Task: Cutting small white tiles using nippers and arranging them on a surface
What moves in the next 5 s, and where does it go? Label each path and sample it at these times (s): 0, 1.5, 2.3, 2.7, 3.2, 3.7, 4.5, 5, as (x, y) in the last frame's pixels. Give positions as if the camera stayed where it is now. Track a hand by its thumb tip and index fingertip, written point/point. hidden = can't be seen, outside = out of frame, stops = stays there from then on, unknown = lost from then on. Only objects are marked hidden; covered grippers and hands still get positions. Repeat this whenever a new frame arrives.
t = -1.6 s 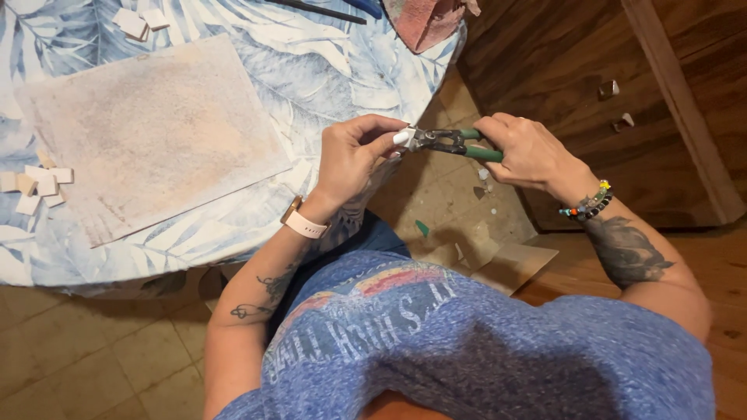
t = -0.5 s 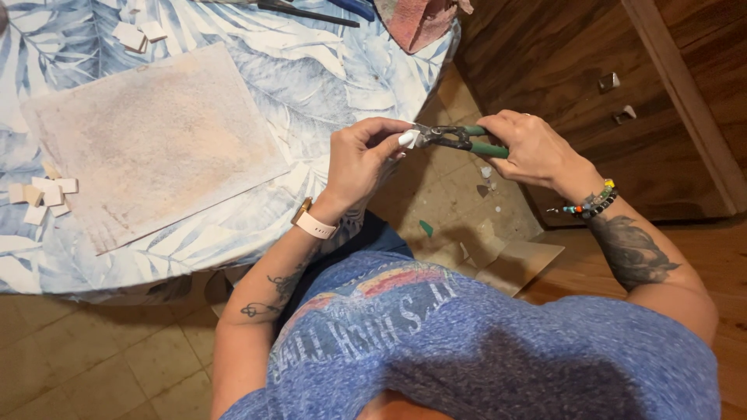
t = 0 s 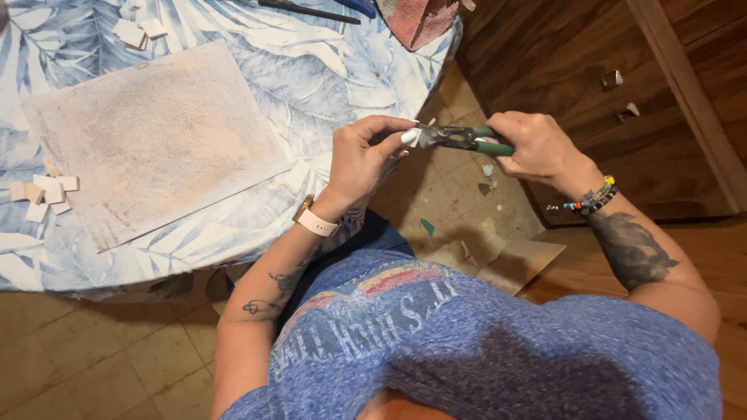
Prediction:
right hand: (485, 145)/(492, 136) (484, 150)/(478, 127) stops

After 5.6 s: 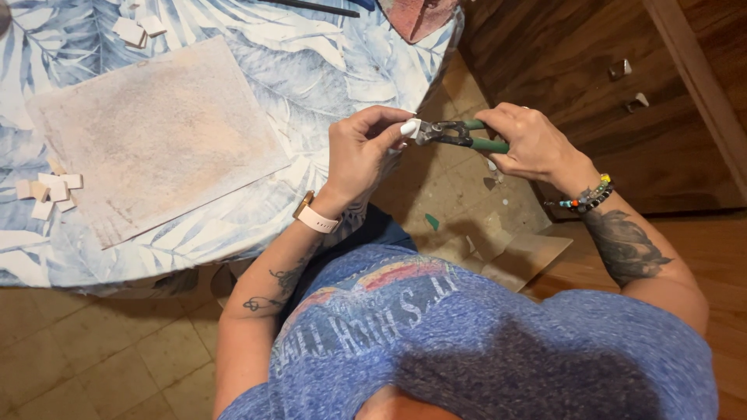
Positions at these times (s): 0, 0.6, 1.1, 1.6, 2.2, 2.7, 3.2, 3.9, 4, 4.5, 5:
green-handled tile nippers: (459, 133) (459, 133) (461, 135) (446, 44) (421, 17) (404, 40) (414, 43) (407, 49) (408, 49) (427, 42) (417, 36)
small white trimmed tile: (414, 128) (413, 131) (414, 133) (368, 143) (84, 34) hidden hidden hidden hidden hidden hidden
small white square tile: (42, 210) (42, 210) (42, 210) (42, 210) (42, 210) (42, 210) (42, 210) outside outside (30, 87) hidden
left hand: (409, 123)/(409, 113) (408, 129)/(409, 117) (410, 131)/(412, 120) (353, 143)/(359, 131) (71, 36)/(83, 30) outside (8, 232)/outside outside outside outside outside
right hand: (488, 149)/(477, 121) (485, 148)/(478, 123) (481, 141)/(481, 130) (426, 70)/(408, 70) (396, 45)/(378, 48) (383, 52)/(378, 54) (394, 53)/(391, 54) (392, 51)/(386, 46) (391, 49)/(384, 49) (395, 55)/(398, 45) (387, 59)/(384, 49)

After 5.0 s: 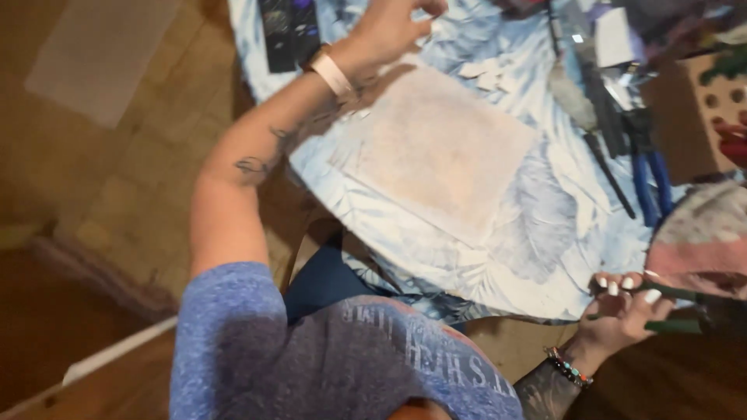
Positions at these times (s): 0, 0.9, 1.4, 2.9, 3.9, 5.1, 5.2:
small tile with tan back: (347, 96) (347, 96) (347, 96) (347, 96) (350, 76) (465, 64) (465, 64)
left hand: (429, 24)/(441, 12) (312, 93)/(338, 84) (325, 93)/(325, 88) (389, 30)/(392, 36) (339, 87)/(356, 66) (364, 61)/(375, 44) (339, 64)/(349, 46)

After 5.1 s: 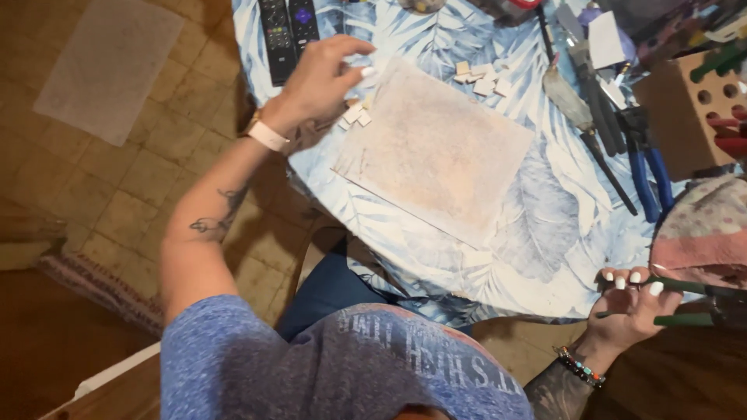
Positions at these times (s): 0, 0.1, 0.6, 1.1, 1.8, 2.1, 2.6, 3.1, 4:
small white square tile: hidden hidden (351, 105) (342, 95) (339, 71) hidden hidden hidden hidden
left hand: (364, 69)/(374, 52) (340, 72)/(349, 55) (334, 103)/(355, 97) (335, 99)/(337, 88) (342, 83)/(339, 66) (354, 98)/(360, 90) (350, 97)/(359, 93) (374, 103)/(351, 96) (352, 92)/(341, 95)

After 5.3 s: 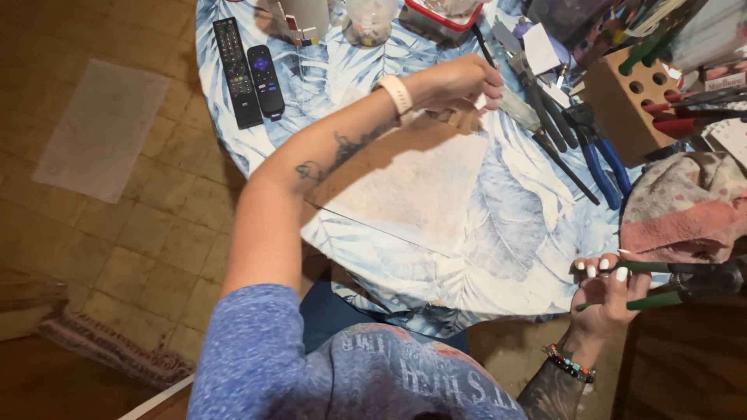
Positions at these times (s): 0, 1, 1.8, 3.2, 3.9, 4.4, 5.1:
green-handled tile nippers: (675, 283) (678, 281) (659, 286) (652, 289) (659, 290) (654, 291) (650, 289)
small tile with tan back: (481, 102) hidden (497, 134) stops
small white square tile: hidden hidden hidden (298, 144) (393, 102) hidden hidden
left hand: (500, 85)/(500, 92) (465, 92)/(493, 86) (333, 103)/(340, 88) (298, 144)/(302, 140) (385, 97)/(399, 99) (312, 82)/(321, 75) (286, 164)/(285, 155)
right hand: (620, 270)/(623, 259) (617, 270)/(621, 260) (608, 273)/(612, 264) (604, 274)/(607, 266) stops

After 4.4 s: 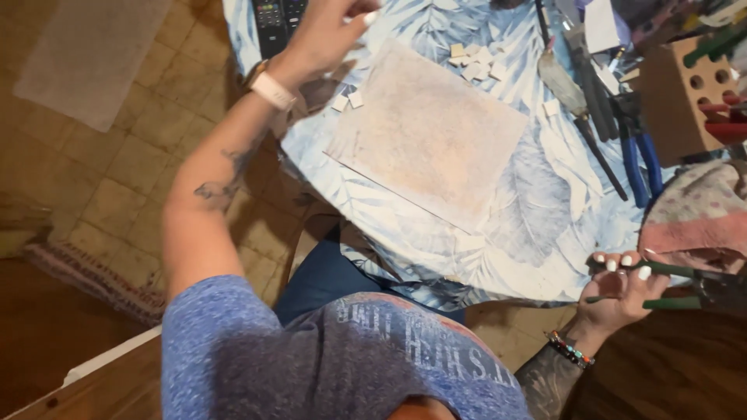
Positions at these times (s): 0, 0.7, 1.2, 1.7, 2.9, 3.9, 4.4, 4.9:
small white square tile: (356, 99) (356, 99) (356, 99) hidden (353, 99) (365, 98) (384, 114) (460, 66)
left hand: (367, 16)/(378, 9) (324, 108)/(327, 98) (339, 105)/(334, 88) (338, 100)/(348, 91) (354, 109)/(338, 91) (362, 113)/(351, 92) (373, 121)/(377, 112) (455, 71)/(452, 66)

